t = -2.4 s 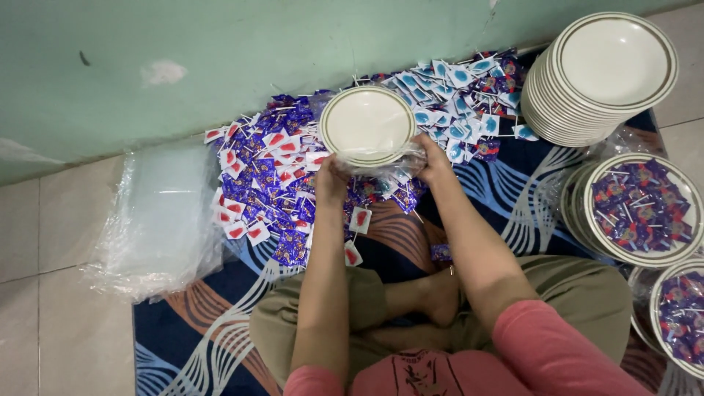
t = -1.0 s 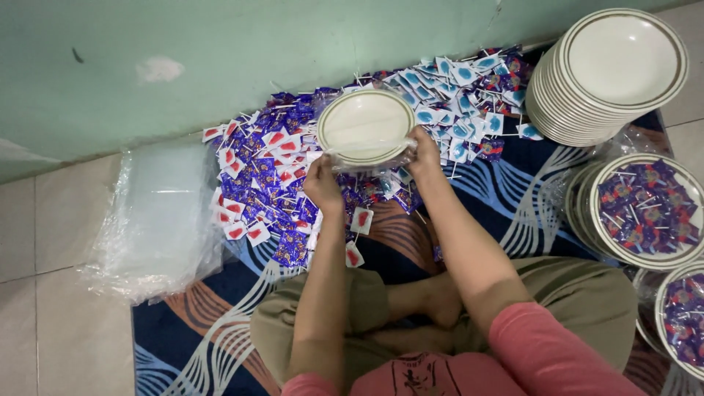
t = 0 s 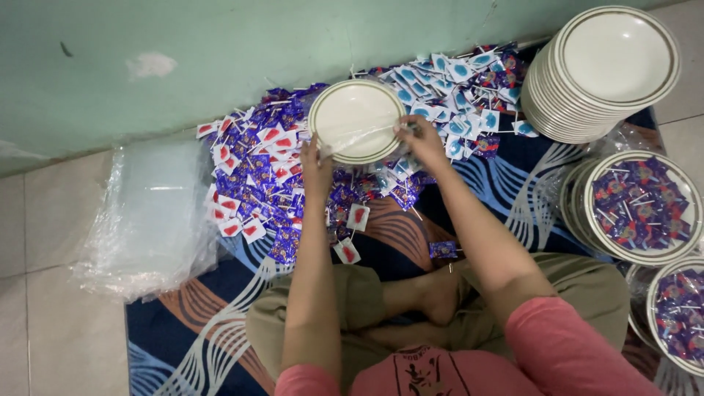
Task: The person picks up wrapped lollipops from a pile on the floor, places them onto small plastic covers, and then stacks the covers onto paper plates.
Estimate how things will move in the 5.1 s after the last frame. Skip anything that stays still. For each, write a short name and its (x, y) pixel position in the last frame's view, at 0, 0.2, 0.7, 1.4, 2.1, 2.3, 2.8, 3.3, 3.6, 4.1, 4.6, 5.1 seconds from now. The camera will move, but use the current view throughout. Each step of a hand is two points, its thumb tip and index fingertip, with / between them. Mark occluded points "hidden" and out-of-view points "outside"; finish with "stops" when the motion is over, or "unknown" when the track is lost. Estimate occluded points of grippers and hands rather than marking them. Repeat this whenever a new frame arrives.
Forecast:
cream plate with dark rim lines: (356, 121) (362, 127) (396, 208) (392, 227) stops
clear plastic bag: (360, 140) (367, 151) (398, 228) (393, 241) (392, 243) stops
purple wrapped lollipop: hidden hidden (452, 201) (452, 201) (452, 201) (446, 220) (416, 298) (397, 280) (382, 246) (377, 230) (373, 218) (366, 216)
purple wrapped lollipop: hidden hidden hidden hidden hidden hidden hidden hidden hidden (426, 158) (426, 158) (450, 198)
left hand: (330, 158)/(314, 132) (339, 153)/(314, 136) (348, 217)/(351, 214) (347, 234)/(344, 234) (337, 236)/(338, 235) (335, 237)/(335, 233) (391, 254)/(394, 253) (387, 259)/(389, 256) (400, 265)/(395, 253) (404, 247)/(390, 231) (412, 276)/(387, 225) (404, 277)/(381, 227)
right hand: (390, 134)/(395, 121) (405, 125)/(412, 116) (442, 207)/(440, 192) (430, 217)/(432, 206) (411, 182)/(406, 177) (428, 185)/(422, 180) (437, 266)/(430, 262) (447, 265)/(442, 258) (459, 255)/(455, 245) (462, 242)/(456, 236) (426, 188)/(421, 170) (445, 200)/(439, 187)

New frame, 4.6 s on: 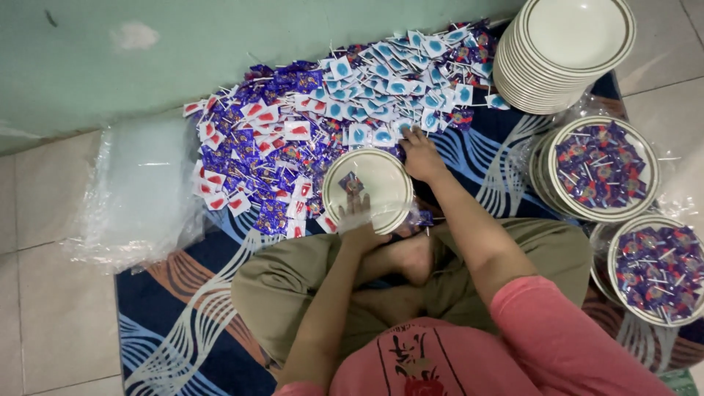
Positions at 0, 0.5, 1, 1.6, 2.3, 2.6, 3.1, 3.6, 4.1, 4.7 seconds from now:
purple wrapped lollipop: (404, 128) (426, 165) (424, 202) (381, 239) (365, 202) (383, 201) (375, 189) (373, 178) (369, 189) (365, 185)
purple wrapped lollipop: hidden (415, 144) (415, 144) (415, 144) (415, 144) (415, 144) (415, 144) (415, 144) (421, 163) (429, 178)
left hand: (391, 241)/(367, 194) (384, 243)/(362, 197) (388, 245)/(373, 226) (374, 241)/(372, 233) (392, 225)/(376, 226) (395, 227)/(387, 225) (393, 211)/(386, 183) (389, 208)/(383, 187) (379, 207)/(378, 195) (376, 209)/(376, 198)
right hand: (404, 158)/(400, 142) (421, 168)/(416, 157) (447, 213)/(438, 208) (409, 251)/(401, 249) (426, 236)/(417, 232) (423, 234)/(415, 231) (424, 232)/(416, 227) (425, 171)/(420, 154) (432, 165)/(420, 153) (429, 179)/(429, 176)

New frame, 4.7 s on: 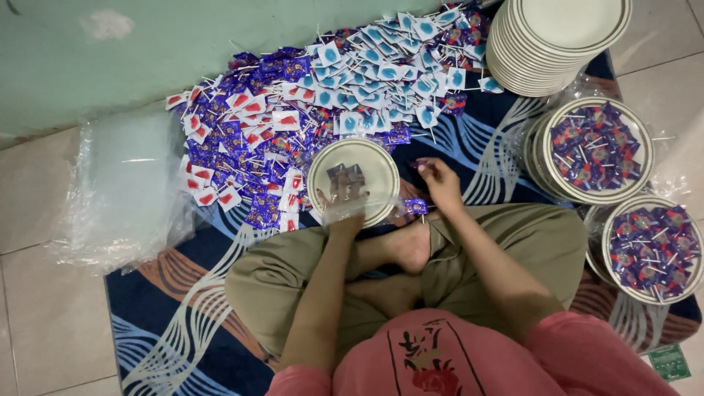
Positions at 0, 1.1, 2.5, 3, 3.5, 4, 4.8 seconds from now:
purple wrapped lollipop: (418, 165) (407, 191) (376, 188) (378, 164) (360, 162) stops
purple wrapped lollipop: (427, 116) (427, 116) (427, 116) (427, 116) (427, 116) (434, 131) (386, 227)
left hand: (366, 198)/(365, 187) (369, 221)/(362, 214) (398, 212)/(385, 206) (388, 197)/(372, 183) (377, 196)/(369, 173) (371, 197)/(366, 173) (392, 224)/(391, 225)
right hand: (418, 166)/(418, 162) (414, 202)/(415, 197) (420, 209)/(417, 208) (420, 208)/(418, 207) (431, 159)/(430, 151) (440, 155)/(441, 152) (402, 253)/(400, 245)

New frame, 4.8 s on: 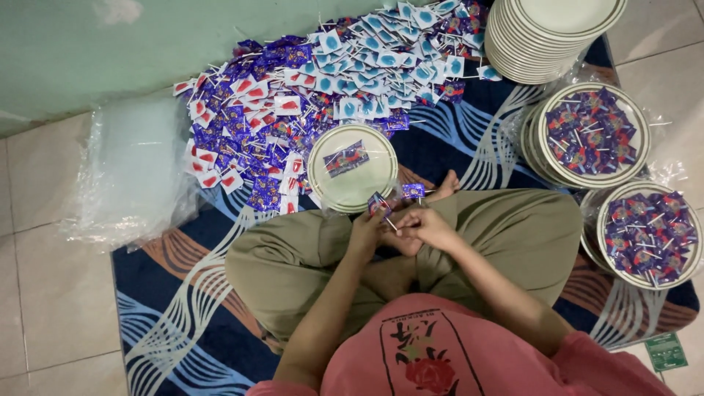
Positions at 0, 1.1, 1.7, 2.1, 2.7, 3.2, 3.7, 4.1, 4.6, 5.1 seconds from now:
purple wrapped lollipop: (380, 206) (356, 165) (354, 160) (357, 162) (355, 144) (351, 154) stops
purple wrapped lollipop: hidden hidden (429, 91) (429, 91) (425, 106) (425, 125) (412, 183) (390, 211) stops
left hand: (387, 206)/(387, 208) (366, 183)/(362, 180) (370, 189)/(365, 190) (383, 195)/(376, 197) (380, 167)/(374, 176) (369, 188)/(371, 163) (372, 203)/(375, 198) (379, 215)/(383, 215) (376, 221)/(381, 213) (381, 215)/(381, 209)
right hand: (395, 233)/(395, 226) (436, 170)/(434, 168) (431, 152)/(428, 150) (425, 122)/(425, 97) (435, 130)/(434, 122) (433, 131)/(432, 125) (413, 181)/(411, 174) (388, 208)/(388, 200) stops

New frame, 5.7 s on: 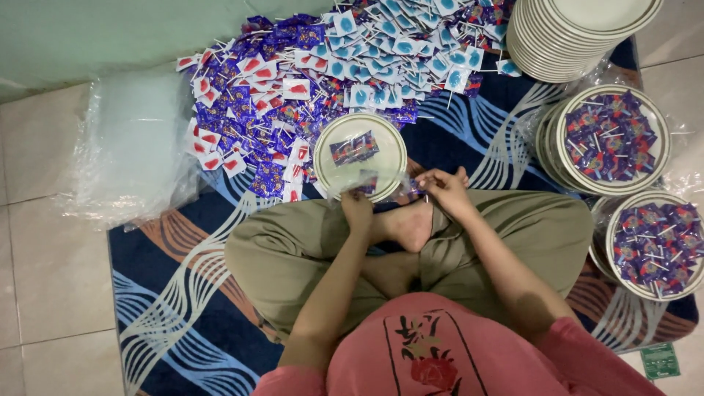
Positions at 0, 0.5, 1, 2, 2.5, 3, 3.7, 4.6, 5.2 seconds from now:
purple wrapped lollipop: (366, 184) (360, 158) (355, 157) (359, 147) (361, 143) (356, 145) (356, 145) hidden hidden
purple wrapped lollipop: (458, 79) (458, 79) (458, 79) (458, 79) (463, 117) (393, 186) (360, 192) (343, 162) (343, 156)
left hand: (358, 195)/(356, 191) (363, 180)/(368, 182) (364, 183)/(368, 189) (377, 165)/(371, 152) (386, 165)/(375, 175) (389, 196)/(386, 190) (366, 197)/(368, 198) (357, 189)/(361, 192) (371, 174)/(364, 172)
right hand: (416, 184)/(415, 178) (420, 180)/(416, 175) (422, 178)/(417, 174) (431, 132)/(436, 105) (458, 134)/(458, 134) (413, 207)/(410, 198) (394, 219)/(394, 211) (407, 215)/(403, 208) (412, 208)/(407, 203)

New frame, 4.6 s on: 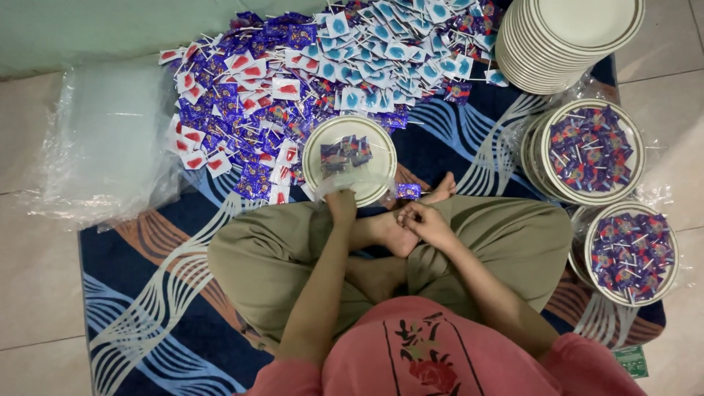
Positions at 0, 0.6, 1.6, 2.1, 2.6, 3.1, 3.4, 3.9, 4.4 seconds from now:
purple wrapped lollipop: (334, 164) (337, 159) (338, 147) (339, 150) (344, 151) (340, 152) stops
purple wrapped lollipop: (459, 92) (459, 92) (449, 115) (446, 129) (453, 139) (453, 147) (452, 146) (451, 147) (413, 169)
left hand: (348, 191)/(352, 195) (365, 178)/(357, 176) (358, 169)/(357, 148) (367, 178)/(363, 156) (379, 182)/(370, 188) (376, 190)/(368, 196) (375, 177)/(373, 163) (369, 174)/(372, 156) (381, 206)/(379, 196)
right hand: (399, 220)/(395, 213) (405, 213)/(400, 208) (444, 137)/(445, 118) (458, 137)/(450, 117) (460, 151)/(466, 150) (460, 162)/(463, 161) (458, 162)/(462, 162) (457, 162)/(461, 163) (423, 187)/(426, 184)

